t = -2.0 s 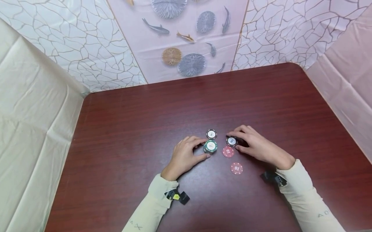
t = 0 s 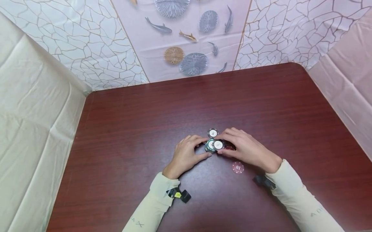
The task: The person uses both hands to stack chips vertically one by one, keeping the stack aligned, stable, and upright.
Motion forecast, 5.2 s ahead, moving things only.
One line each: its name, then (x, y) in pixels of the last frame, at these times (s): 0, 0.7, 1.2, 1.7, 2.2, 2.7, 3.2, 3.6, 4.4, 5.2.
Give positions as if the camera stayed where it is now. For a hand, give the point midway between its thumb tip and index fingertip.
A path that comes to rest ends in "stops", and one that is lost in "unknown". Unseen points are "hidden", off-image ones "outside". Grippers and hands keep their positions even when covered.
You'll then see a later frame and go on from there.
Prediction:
red poker chip: (229, 149) (229, 149) (229, 149) (229, 149) (230, 153) (230, 153) (230, 154) (230, 153) (222, 145) (212, 144)
right hand: (220, 146) (214, 145) (216, 144) (229, 148) (233, 152) (231, 152) (232, 154) (231, 153) (222, 145) (213, 143)

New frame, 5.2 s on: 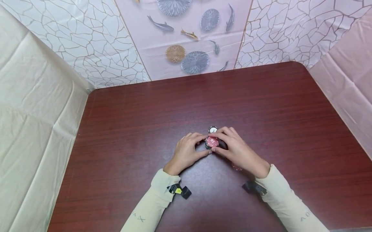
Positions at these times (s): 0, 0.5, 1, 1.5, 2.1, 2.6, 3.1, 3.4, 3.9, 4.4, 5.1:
red poker chip: (237, 168) (237, 168) (237, 168) (237, 168) (238, 164) (237, 165) (235, 166) (235, 166) (236, 166) (230, 155) (216, 143)
right hand: (214, 141) (214, 143) (219, 142) (234, 156) (238, 162) (238, 162) (236, 165) (235, 164) (236, 164) (230, 154) (218, 143)

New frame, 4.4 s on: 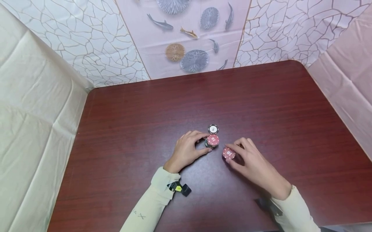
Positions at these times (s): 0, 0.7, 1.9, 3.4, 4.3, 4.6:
red poker chip: (229, 153) (216, 141) (213, 140) stops
right hand: (230, 152) (217, 141) (217, 132) (218, 130) (221, 130) (221, 133)

